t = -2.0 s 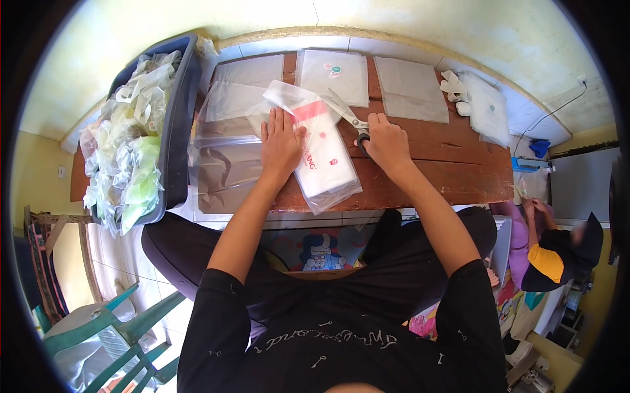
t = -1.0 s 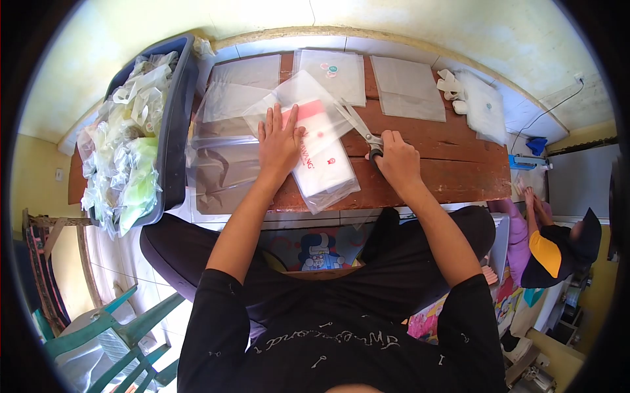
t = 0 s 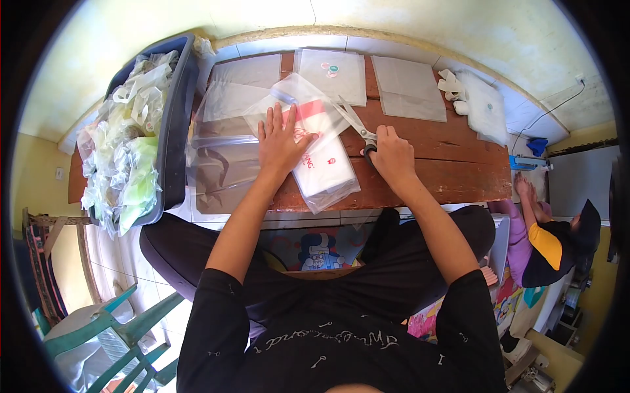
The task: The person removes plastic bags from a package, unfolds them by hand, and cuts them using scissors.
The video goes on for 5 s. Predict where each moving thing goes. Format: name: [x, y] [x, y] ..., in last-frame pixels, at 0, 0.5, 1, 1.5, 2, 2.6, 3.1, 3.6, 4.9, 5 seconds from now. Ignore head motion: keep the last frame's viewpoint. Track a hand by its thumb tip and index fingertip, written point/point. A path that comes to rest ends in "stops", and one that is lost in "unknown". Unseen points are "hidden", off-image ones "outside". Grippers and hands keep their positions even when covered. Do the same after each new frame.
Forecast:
black-handled scissors: [363, 133] [362, 129] [367, 136] [358, 126] [364, 130] [356, 122] [344, 110] [333, 100] [316, 86] [315, 86]
right hand: [367, 150]/[382, 138] [364, 147]/[380, 135] [367, 151]/[385, 143] [359, 143]/[376, 133] [369, 147]/[382, 136] [363, 139]/[376, 129] [358, 128]/[366, 117] [359, 114]/[361, 107] [352, 98]/[353, 93] [352, 98]/[353, 92]

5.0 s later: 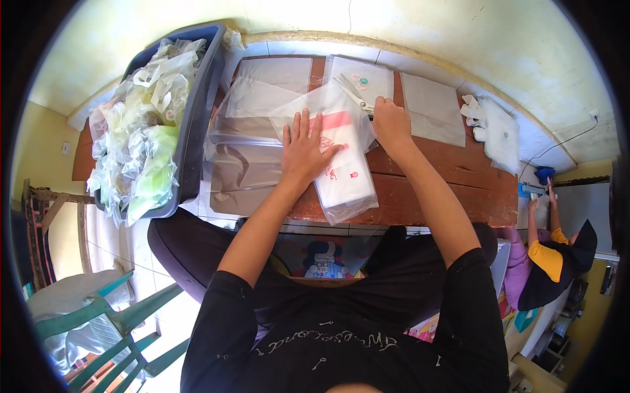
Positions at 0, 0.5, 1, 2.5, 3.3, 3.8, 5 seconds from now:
black-handled scissors: [363, 105] [359, 97] [371, 76] [410, 117] stops
clear plastic sheet: hidden hidden hidden [327, 124] [329, 127] [360, 119] [351, 136]
right hand: [381, 114]/[382, 108] [377, 108]/[379, 101] [382, 88]/[388, 82] [370, 159]/[365, 146] [390, 136]/[390, 125] [383, 126]/[394, 102] [407, 115]/[402, 116]

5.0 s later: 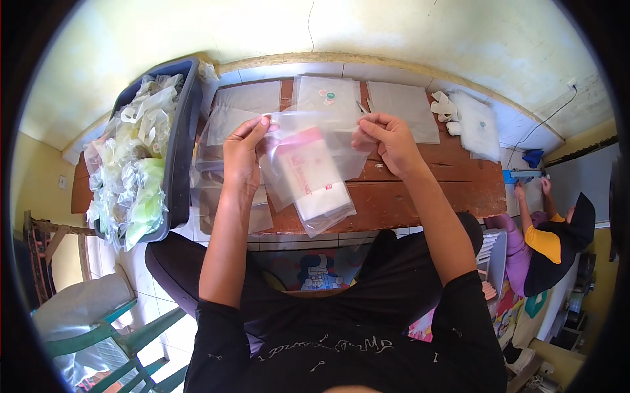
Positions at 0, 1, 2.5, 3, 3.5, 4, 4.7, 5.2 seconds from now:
clear plastic sheet: [313, 149] [324, 135] [264, 119] [248, 116] [247, 116] stops
clear plastic sheet: [293, 175] [293, 175] [293, 175] [293, 175] [293, 175] [293, 175] [306, 147] [304, 144]
left hand: [265, 120]/[270, 118] [272, 117]/[282, 119] [227, 118]/[222, 104] [214, 126]/[214, 114] [212, 128]/[214, 119] [211, 131]/[211, 120] [298, 155]/[296, 147] [287, 166]/[285, 159]
right hand: [363, 122]/[359, 123] [378, 110]/[372, 113] [295, 110]/[294, 104] [276, 103]/[276, 95] [274, 106]/[276, 93] [276, 105]/[275, 97] [337, 150]/[339, 144] [336, 151]/[339, 142]

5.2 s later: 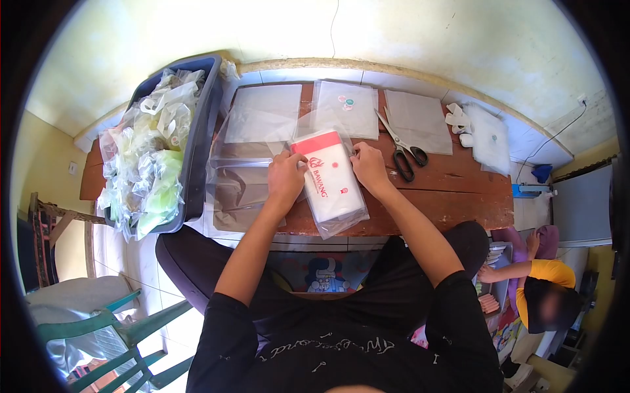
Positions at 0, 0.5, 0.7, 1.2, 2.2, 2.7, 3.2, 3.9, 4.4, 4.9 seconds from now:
black-handled scissors: [398, 141] [398, 141] [398, 141] [398, 141] [398, 141] [398, 141] [398, 141] [398, 141] [398, 141] [397, 157]
clear plastic sheet: [321, 147] [332, 140] [334, 141] [335, 163] [355, 165] [417, 118] [418, 122] [423, 122] stops
left hand: [304, 168]/[303, 161] [306, 150]/[298, 140] [312, 164]/[303, 147] [312, 167]/[299, 143] [321, 149]/[319, 134] [389, 117]/[388, 98] [394, 121]/[394, 112] [400, 124]/[400, 119] [405, 145]/[402, 139] [405, 191]/[401, 182]
right hand: [352, 157]/[356, 148] [363, 146]/[360, 143] [366, 150]/[368, 143] [368, 176]/[365, 175] [389, 161]/[387, 165] [447, 127]/[443, 130] [444, 138]/[445, 133] [450, 141]/[452, 133] [436, 139]/[434, 137] [414, 175]/[413, 170]

